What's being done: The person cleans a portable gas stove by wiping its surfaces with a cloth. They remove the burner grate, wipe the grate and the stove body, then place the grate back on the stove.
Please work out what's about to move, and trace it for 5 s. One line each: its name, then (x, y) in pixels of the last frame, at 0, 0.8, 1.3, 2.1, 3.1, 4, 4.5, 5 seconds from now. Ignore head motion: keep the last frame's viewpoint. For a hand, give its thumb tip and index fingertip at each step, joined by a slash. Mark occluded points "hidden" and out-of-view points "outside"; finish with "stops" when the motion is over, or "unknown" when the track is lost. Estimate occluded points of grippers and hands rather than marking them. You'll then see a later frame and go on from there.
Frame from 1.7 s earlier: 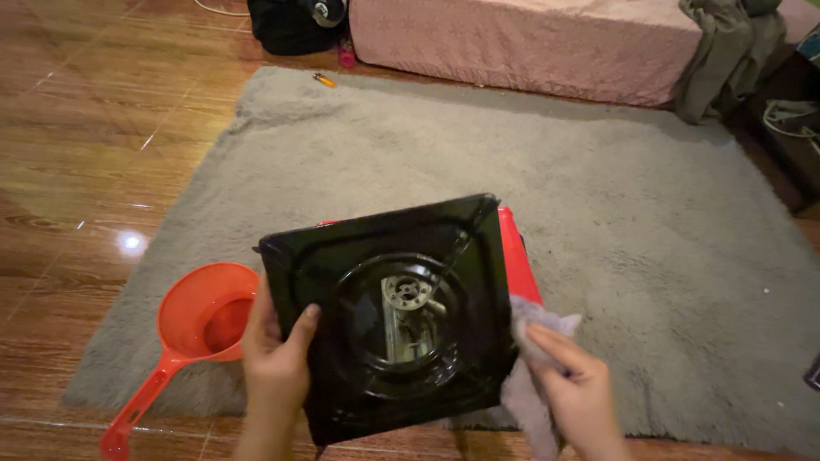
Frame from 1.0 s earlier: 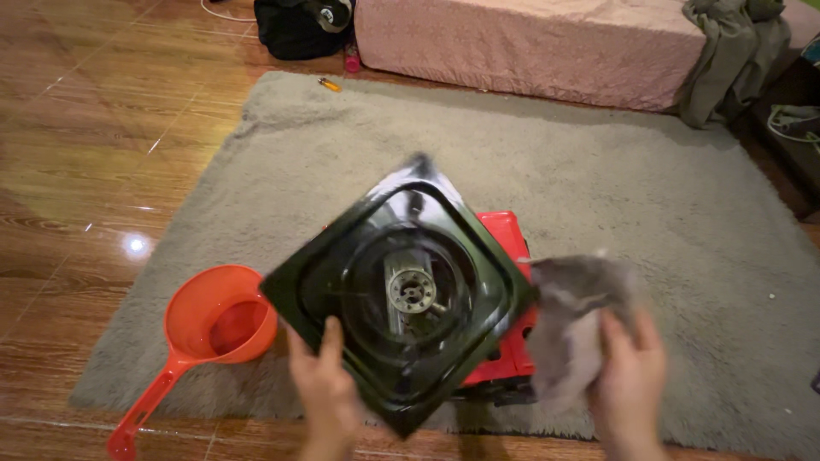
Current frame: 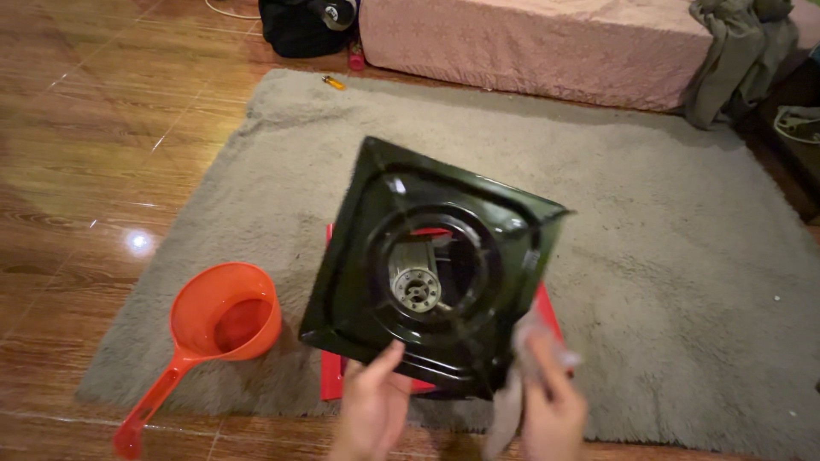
black square burner grate: (433, 266) (659, 316) (622, 329) (590, 359) stops
lavender-gray cleaning cloth: (523, 371) (641, 414) (607, 401) (541, 352) (468, 369) (427, 380) (498, 361) (506, 366)
left hand: (395, 343)/(392, 309) (439, 346)/(438, 309) (433, 341)/(435, 315) (351, 318)/(329, 294) (349, 317)/(324, 298) (351, 320)/(324, 299) (350, 319)/(327, 295) (328, 304)/(319, 294)
right hand: (526, 366)/(535, 338) (694, 367)/(657, 360) (642, 364)/(628, 363) (526, 392)/(514, 357) (420, 384)/(415, 370) (406, 415)/(385, 382) (486, 388)/(463, 357) (483, 395)/(474, 365)

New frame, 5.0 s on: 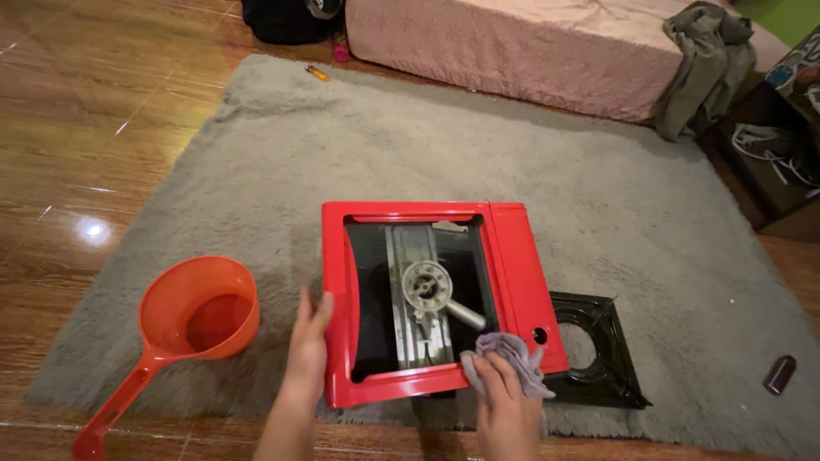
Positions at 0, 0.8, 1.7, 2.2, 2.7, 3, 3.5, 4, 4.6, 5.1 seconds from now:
lavender-gray cleaning cloth: (509, 361) (393, 278) (362, 248) (385, 350) (384, 361) (427, 243) (536, 203) (419, 203) (508, 193) (552, 357)
red portable gas stove: (438, 298) (467, 299) (473, 298) (465, 298) (467, 300) (479, 304) (462, 302) (464, 298) (452, 296) (449, 289)
left hand: (331, 298)/(318, 289) (329, 306)/(339, 283) (326, 309)/(339, 283) (329, 307)/(341, 285) (356, 300)/(338, 279) (361, 305)/(340, 284) (359, 299)/(340, 282) (360, 300)/(342, 280) (355, 294)/(338, 279) (366, 298)/(339, 275)
right hand: (485, 389)/(478, 360) (378, 311)/(397, 270) (350, 293)/(338, 250) (360, 400)/(346, 370) (380, 414)/(357, 389) (408, 311)/(393, 248) (506, 231)/(499, 201) (382, 225)/(377, 212) (493, 227)/(473, 205) (537, 383)/(516, 347)

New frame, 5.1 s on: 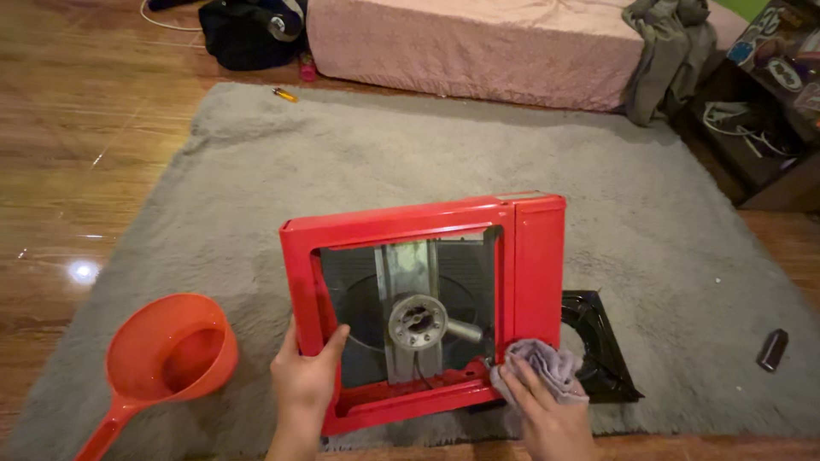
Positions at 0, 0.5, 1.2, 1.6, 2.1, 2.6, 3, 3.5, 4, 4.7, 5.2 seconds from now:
lavender-gray cleaning cloth: (541, 371) (544, 233) (545, 332) (557, 269) (510, 394) (421, 396) (490, 392) (472, 393) (441, 317) (425, 297) (445, 296)
right hand: (528, 400)/(503, 364) (503, 248)/(515, 208) (528, 357)/(510, 316) (543, 238)/(555, 230) (492, 389)/(501, 372) (388, 421)/(385, 392) (462, 409)/(461, 387) (444, 406)/(440, 388) (426, 319)/(441, 282) (410, 316)/(410, 276) (439, 271)/(433, 266)

